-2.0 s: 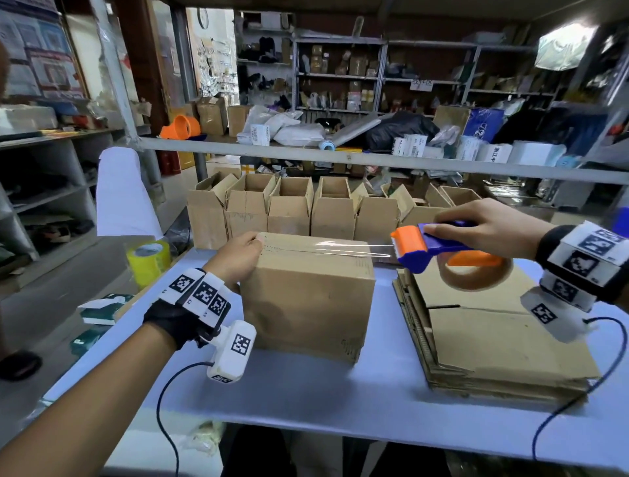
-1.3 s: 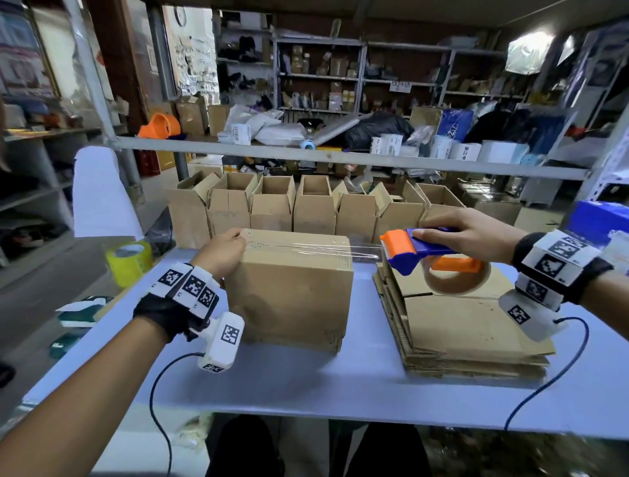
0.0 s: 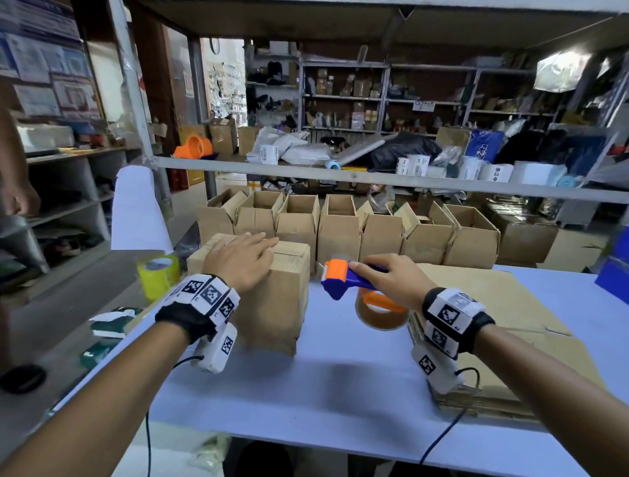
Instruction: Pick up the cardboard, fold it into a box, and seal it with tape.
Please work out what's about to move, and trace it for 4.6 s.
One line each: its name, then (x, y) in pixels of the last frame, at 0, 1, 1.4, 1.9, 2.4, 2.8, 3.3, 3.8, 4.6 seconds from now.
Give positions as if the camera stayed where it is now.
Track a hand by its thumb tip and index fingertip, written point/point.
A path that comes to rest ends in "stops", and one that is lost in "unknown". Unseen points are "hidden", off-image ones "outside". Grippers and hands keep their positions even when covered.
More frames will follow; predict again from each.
orange and blue tape dispenser: (364, 287) (387, 289) (358, 293) (345, 286) (354, 284) (354, 282) (369, 279) (395, 272) (356, 308)
right hand: (352, 262)/(364, 283) (376, 266)/(393, 285) (336, 270)/(358, 283) (320, 265)/(343, 272) (329, 269)/(351, 272) (324, 265)/(349, 270) (337, 259)/(365, 266) (370, 245)/(380, 260) (335, 288)/(359, 292)

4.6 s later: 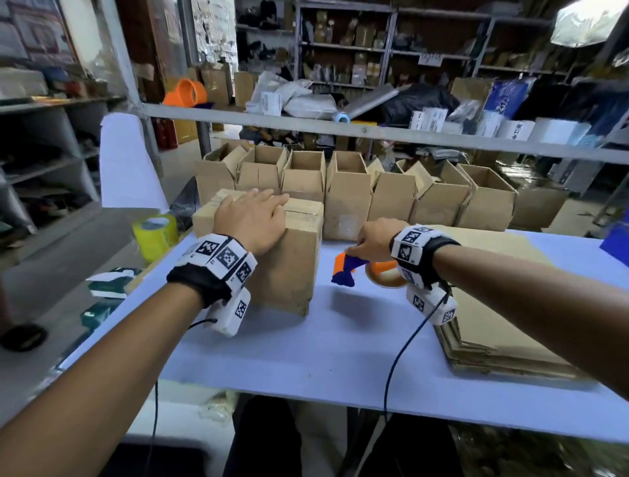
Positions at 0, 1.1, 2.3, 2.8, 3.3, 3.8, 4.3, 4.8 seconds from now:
brown cardboard box: (272, 252) (261, 250) (221, 244) (182, 233) (190, 215) (193, 210) stops
brown cardboard box: (511, 295) (511, 295) (511, 295) (511, 295) (511, 295) (511, 295) (511, 295) (547, 270)
left hand: (278, 204)/(287, 191) (243, 205)/(224, 186) (181, 302)/(191, 234) (165, 295)/(174, 273) (169, 266)/(176, 249) (217, 282)/(212, 269) (451, 283)/(448, 280) (487, 283)/(466, 235)
right hand: (347, 249)/(372, 254) (293, 216)/(317, 220) (231, 301)/(265, 231) (206, 285)/(211, 260) (207, 264)/(217, 245) (270, 257)/(279, 232) (526, 256)/(555, 248) (592, 252)/(613, 243)

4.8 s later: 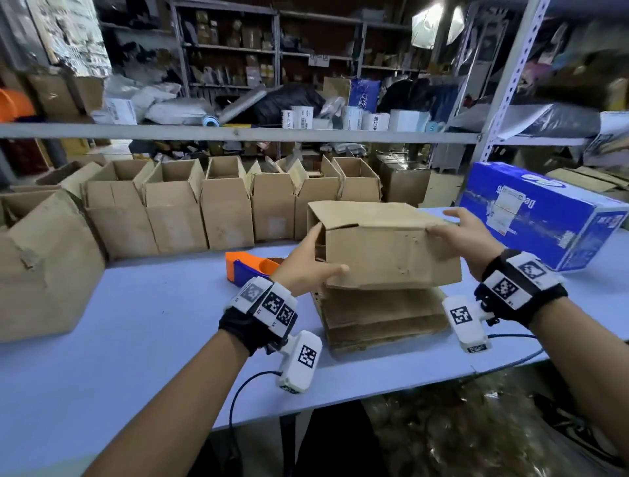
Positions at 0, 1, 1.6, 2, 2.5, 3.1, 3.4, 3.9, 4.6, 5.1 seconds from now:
orange and blue tape dispenser: (252, 269) (252, 269) (252, 269) (252, 269) (252, 269) (252, 269) (252, 269) (252, 269) (268, 293) (266, 219)
brown cardboard box: (385, 246) (196, 164) (160, 271) (162, 269) (170, 261) (186, 277) (185, 274) (186, 285) (182, 284) (180, 284)
left hand: (347, 267)/(328, 225) (139, 195)/(177, 171) (114, 252)/(95, 247) (129, 245)/(118, 223) (116, 219)/(87, 154) (97, 224)/(120, 230) (126, 241)/(117, 240) (130, 248)/(153, 227) (130, 249)/(141, 230) (135, 250)/(142, 232)
right hand: (427, 222)/(443, 211) (238, 187)/(256, 103) (164, 244)/(175, 231) (174, 235)/(163, 217) (204, 233)/(183, 244) (208, 240)/(195, 216) (236, 189)/(226, 166) (230, 239)/(220, 226) (257, 272)/(263, 275) (277, 210)/(278, 209)

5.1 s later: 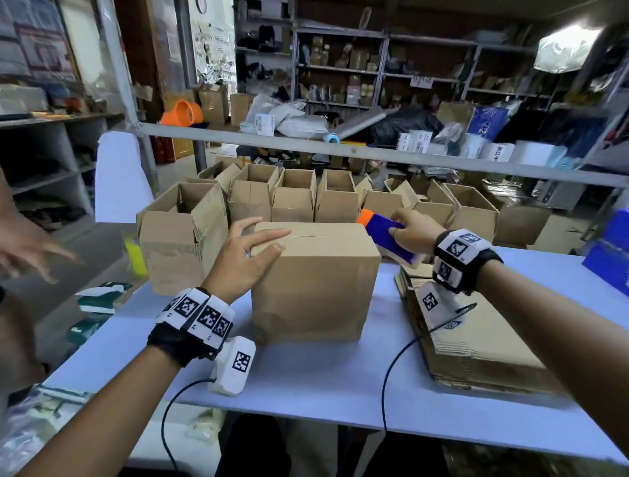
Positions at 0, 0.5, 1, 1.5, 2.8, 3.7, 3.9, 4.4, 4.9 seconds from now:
orange and blue tape dispenser: (387, 236) (307, 196) (327, 186) (329, 186) (334, 170) (375, 212) (367, 210) (338, 162) (324, 179)
left hand: (281, 245)/(287, 230) (282, 246)/(289, 230) (254, 174)/(272, 183) (254, 182)/(267, 191) (254, 212)/(242, 220) (279, 240)/(255, 234) (279, 239)/(256, 233) (281, 245)/(248, 236) (237, 212)/(248, 239)
right hand: (393, 229)/(392, 228) (301, 169)/(311, 198) (303, 170)/(310, 197) (302, 167)/(310, 196) (324, 155)/(339, 183) (349, 195)/(362, 213) (340, 195)/(355, 221) (333, 145)/(336, 170) (328, 168)/(332, 192)

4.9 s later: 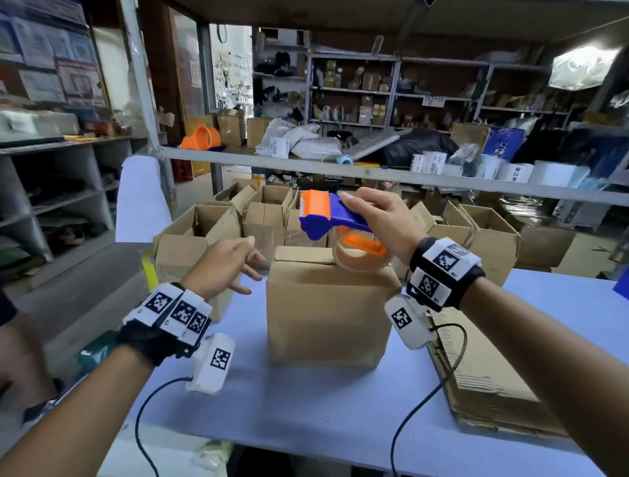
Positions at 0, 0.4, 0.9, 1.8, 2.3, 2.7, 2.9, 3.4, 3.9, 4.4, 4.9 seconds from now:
orange and blue tape dispenser: (342, 224) (330, 235) (330, 234) (338, 236) (395, 242) (474, 273) (475, 262) (493, 277) (468, 292) (429, 306) (389, 316)
left hand: (251, 236)/(262, 263) (261, 261)/(267, 286) (271, 283)/(271, 305) (284, 252)/(292, 257) (281, 250)/(286, 254) (281, 251)/(291, 255) (278, 251)/(289, 255) (284, 249)/(292, 251) (286, 248)/(294, 253) (289, 247)/(296, 251) (266, 250)/(272, 256)
right hand: (342, 195)/(346, 217) (321, 201)/(334, 221) (320, 200)/(330, 221) (319, 204)/(338, 221) (375, 213)/(396, 228) (456, 248)/(475, 263) (454, 236)/(472, 252) (478, 250)/(485, 265) (443, 265)/(469, 274) (407, 283)/(431, 290) (394, 327)/(390, 310)

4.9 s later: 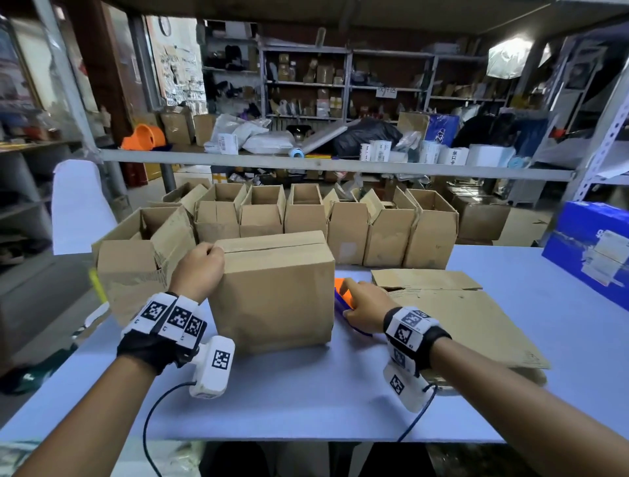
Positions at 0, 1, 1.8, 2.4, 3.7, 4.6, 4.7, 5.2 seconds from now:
orange and blue tape dispenser: (345, 299) hidden hidden (356, 309) stops
brown cardboard box: (273, 291) (260, 293) (262, 275) (243, 286) (205, 265) stops
flattened brown cardboard box: (462, 317) (462, 317) (462, 317) (462, 317) (462, 317) (460, 284) (461, 268) (368, 175)
left hand: (215, 247)/(223, 253) (212, 249)/(219, 239) (208, 297)/(207, 259) (207, 290)/(207, 261) (385, 312)/(383, 307) (446, 365)/(432, 293) (453, 350)/(439, 276) (332, 246)/(332, 226)
right hand: (349, 309)/(345, 293) (298, 248)/(305, 224) (318, 249)/(308, 244) (260, 331)/(262, 295) (441, 292)/(461, 279) (522, 273)/(518, 252) (520, 246)/(517, 228) (395, 243)/(398, 249)

